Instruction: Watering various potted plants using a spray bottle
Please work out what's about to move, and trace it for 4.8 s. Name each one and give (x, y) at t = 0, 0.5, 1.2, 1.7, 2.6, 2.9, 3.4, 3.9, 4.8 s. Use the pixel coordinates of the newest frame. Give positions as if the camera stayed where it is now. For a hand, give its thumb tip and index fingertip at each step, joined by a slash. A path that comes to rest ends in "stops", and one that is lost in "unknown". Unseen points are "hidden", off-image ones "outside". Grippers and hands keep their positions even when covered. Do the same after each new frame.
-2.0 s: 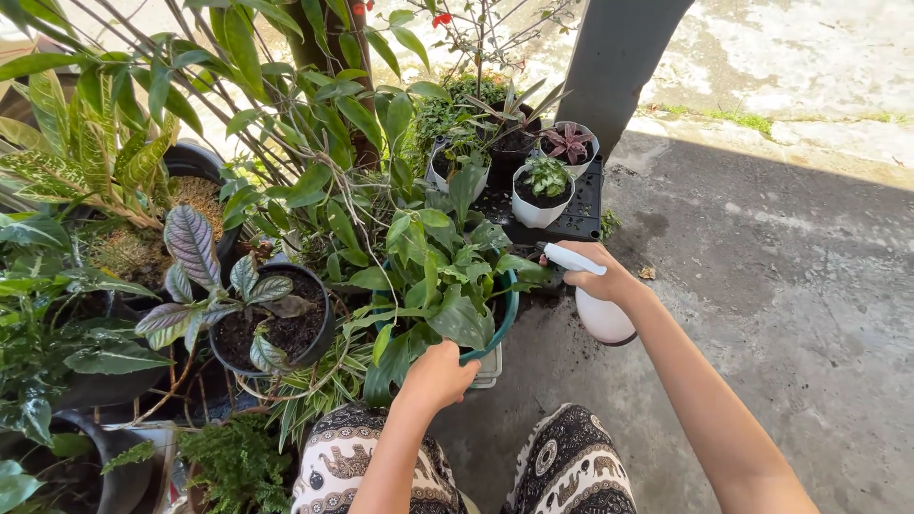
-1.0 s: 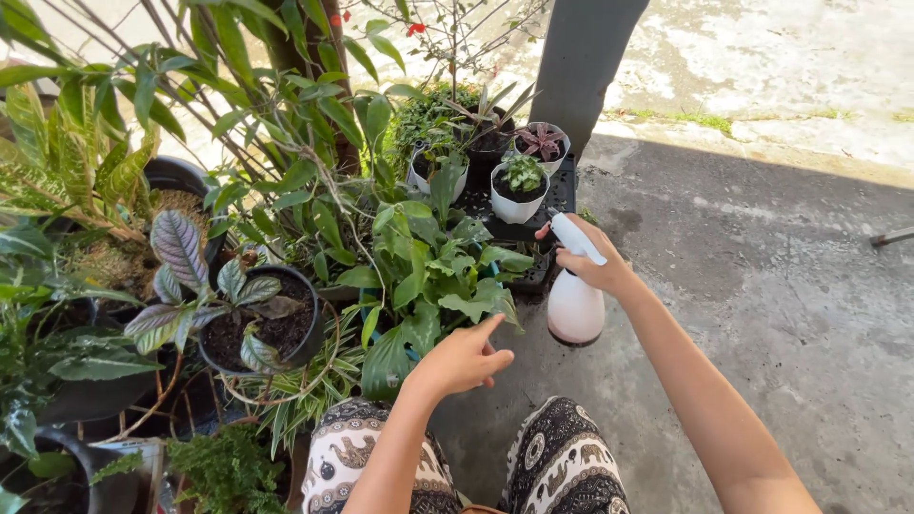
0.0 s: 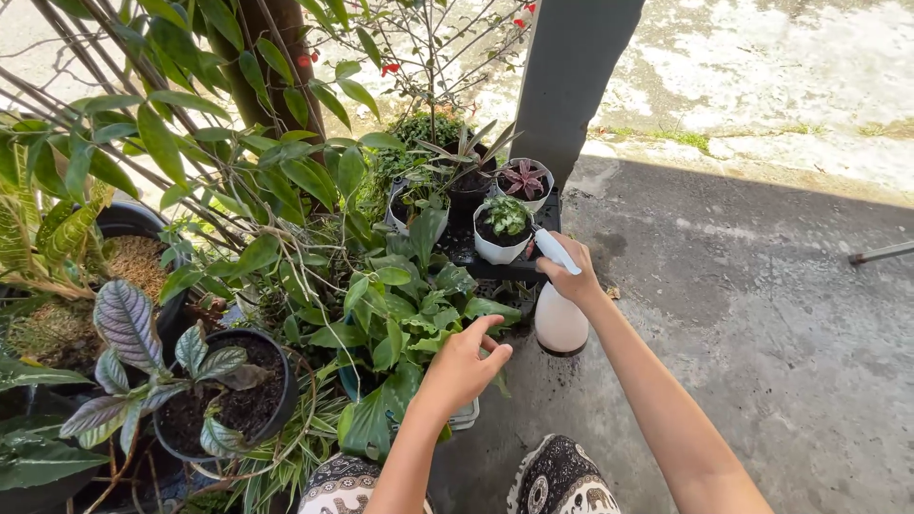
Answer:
white spray bottle: (560, 301) (565, 309) (577, 306) (593, 292) (575, 287) (557, 325) (536, 420) (560, 458) (822, 178)
left hand: (506, 352)/(501, 324) (503, 356)/(498, 326) (491, 359)/(497, 327) (489, 363)/(499, 331) (488, 363)/(496, 330) (513, 356)/(494, 293) (532, 437)/(521, 336) (575, 440)/(546, 337) outside/(829, 158)
right hand: (537, 258)/(534, 250) (540, 265)/(548, 265) (555, 261)/(564, 259) (568, 249)/(577, 245) (546, 242)/(549, 240) (530, 285)/(531, 257) (509, 418)/(527, 340) (545, 440)/(544, 338) unknown

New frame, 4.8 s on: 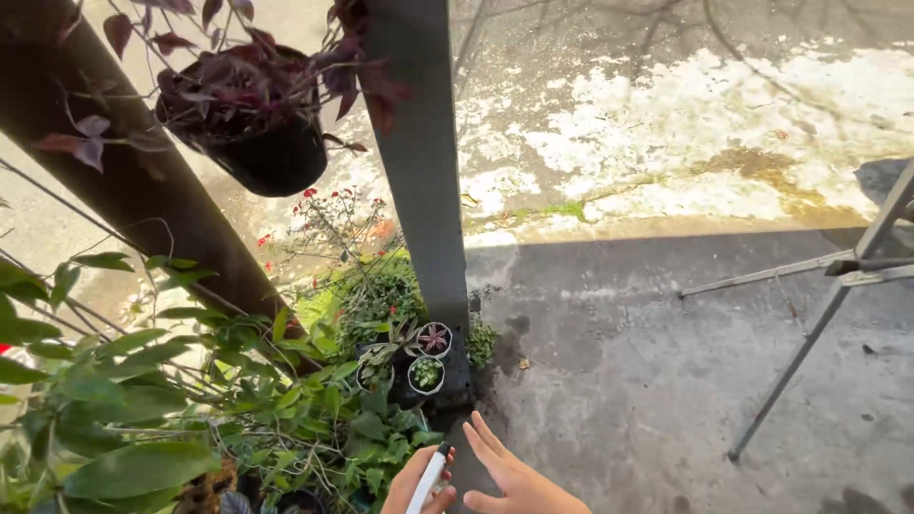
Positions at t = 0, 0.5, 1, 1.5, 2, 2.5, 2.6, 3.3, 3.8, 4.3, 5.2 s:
white spray bottle: (427, 485) (538, 477) (429, 382) (405, 272) (408, 201) (442, 231) (444, 239) (465, 227) (476, 218) (404, 224) (329, 236)
black pot with purple-leaved plant: (250, 121) (250, 121) (250, 121) (250, 121) (250, 121) (250, 121) (250, 121) (247, 99) (263, 71) (262, 81) (271, 69)
left hand: (456, 477)/(454, 452) (534, 436)/(522, 405) (423, 331)/(416, 286) (402, 223)/(393, 193) (388, 150)/(390, 130) (418, 194)/(414, 186) (420, 197)/(398, 175) (443, 209)/(431, 188) (459, 200)/(444, 167) (370, 193)/(369, 178) (284, 172)/(290, 172)
right hand: (465, 489)/(465, 423) (612, 435)/(580, 385) (513, 314)/(481, 290) (450, 179)/(431, 139) (418, 130)/(387, 94) (415, 105)/(365, 99) (423, 114)/(369, 90) (402, 158)/(392, 149) (418, 144)/(401, 139) (425, 132)/(411, 121) (436, 135)/(426, 124)

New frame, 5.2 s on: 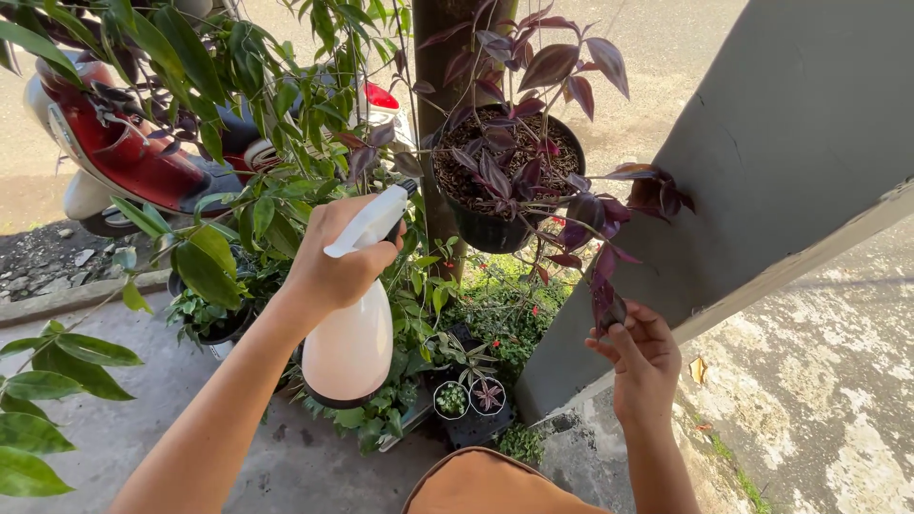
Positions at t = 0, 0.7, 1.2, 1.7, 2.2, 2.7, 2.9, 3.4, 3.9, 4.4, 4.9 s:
white spray bottle: (351, 311) (401, 349) (420, 365) (400, 407) (374, 400) (425, 343) (415, 315) (355, 312) (282, 339) (271, 331) (265, 320)
black pot with purple-leaved plant: (507, 171) (506, 156) (518, 157) (514, 152) (509, 166) (517, 158) (519, 162) (514, 167) stops
left hand: (391, 248)/(396, 250) (444, 297)/(461, 288) (463, 316)/(484, 304) (444, 351)/(462, 343) (417, 341)/(432, 325) (487, 278)/(486, 268) (467, 253)/(464, 244) (367, 261)/(382, 245) (280, 287)/(298, 264) (264, 289)/(271, 253) (253, 282)/(258, 253)
right hand: (616, 328)/(625, 310) (578, 309)/(632, 248) (543, 301)/(600, 229) (517, 320)/(547, 255) (484, 335)/(482, 282) (472, 339)/(470, 288) (481, 340)/(475, 284) (494, 343)/(491, 291) (473, 356)/(466, 307) (474, 364)/(462, 320) (450, 358)/(435, 319)

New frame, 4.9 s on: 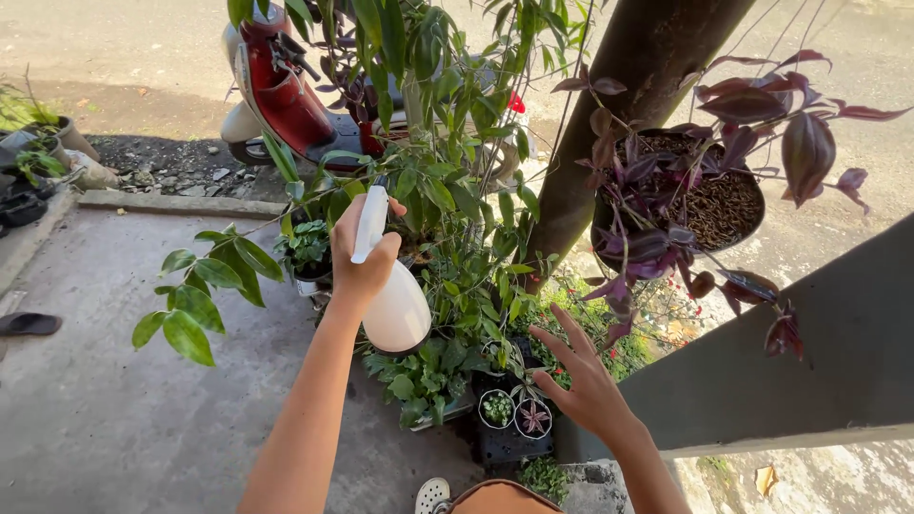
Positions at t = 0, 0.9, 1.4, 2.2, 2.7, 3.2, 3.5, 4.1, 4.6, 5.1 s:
white spray bottle: (388, 280) (396, 214) (418, 249) (397, 289) (381, 294) (380, 306) (370, 322) (348, 371) (381, 306) (409, 269)
left hand: (389, 242)/(401, 219) (409, 179)/(420, 154) (438, 215)/(451, 192) (418, 240)/(422, 244) (397, 246)/(402, 250) (398, 262)/(403, 251) (381, 279)/(388, 282) (367, 338)/(375, 330) (401, 260)/(405, 257) (427, 226)/(430, 223)
right hand: (533, 372)/(529, 329) (524, 292)/(552, 253) (500, 261)/(545, 226) (482, 260)/(520, 225) (465, 253)/(500, 217) (465, 258)/(497, 223) (466, 264)/(497, 229) (455, 271)/(482, 235) (460, 250)/(491, 213) (478, 234)/(512, 199)

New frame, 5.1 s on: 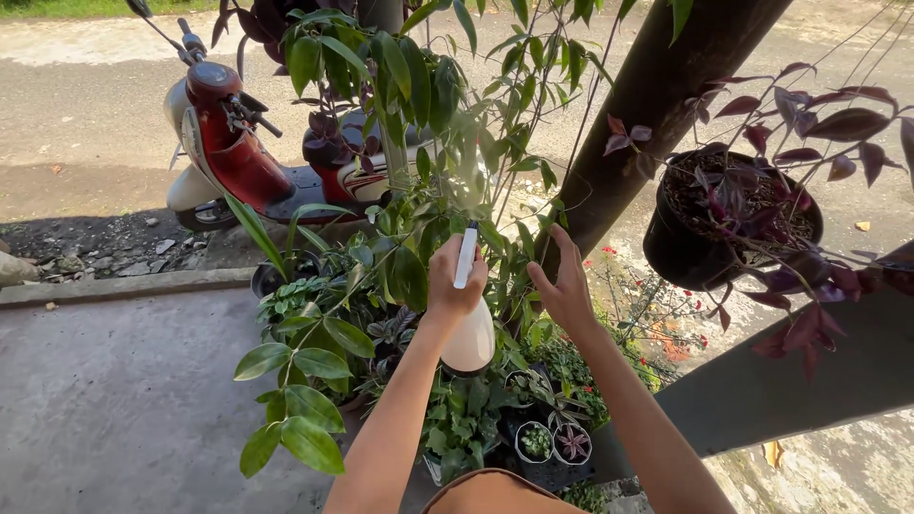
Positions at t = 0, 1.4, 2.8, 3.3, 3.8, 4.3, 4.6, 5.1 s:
white spray bottle: (466, 311) (472, 414) (501, 282) (507, 424) outside outside outside outside
left hand: (478, 264)/(479, 261) (480, 373)/(476, 364) (519, 237)/(520, 231) (530, 389)/(523, 372) (607, 507)/(600, 497) outside outside outside
right hand: (528, 264)/(553, 225) (579, 331)/(579, 317) (581, 301)/(591, 279) (619, 377)/(623, 353) (727, 482)/(723, 456) outside/(735, 511) outside outside

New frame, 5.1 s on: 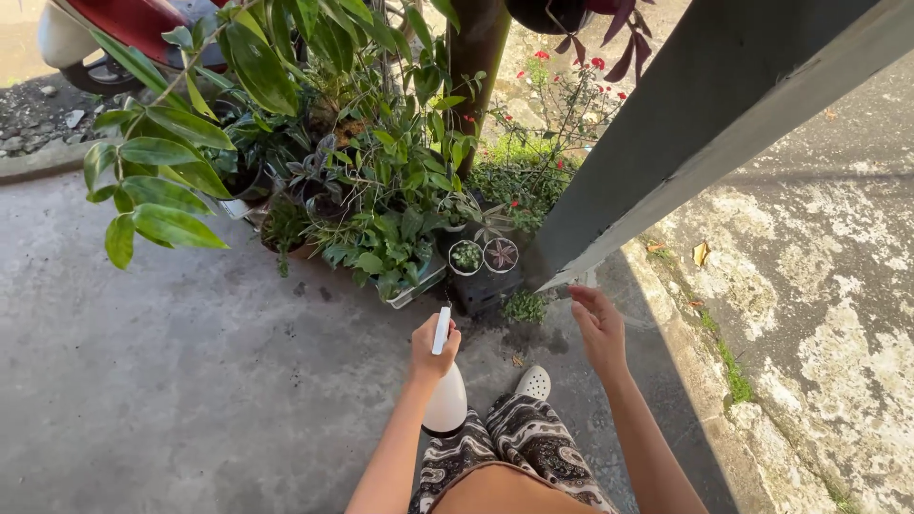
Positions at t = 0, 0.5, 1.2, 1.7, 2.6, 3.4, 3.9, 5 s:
white spray bottle: (443, 380) (481, 343) (499, 317) (512, 331) (489, 316) (560, 306) (583, 308) (573, 299)
left hand: (456, 335)/(453, 333) (488, 300)/(485, 300) (490, 285)/(491, 284) (509, 297)/(506, 299) (488, 285)/(486, 287) (586, 328)/(536, 282) (530, 305)/(500, 288) (517, 304)/(495, 296)
right hand: (576, 303)/(571, 287) (558, 258)/(553, 244) (544, 251)/(540, 238) (548, 257)/(544, 246) (542, 261)/(539, 250) (542, 307)/(541, 285) (578, 314)/(565, 301) (565, 295)/(555, 272)

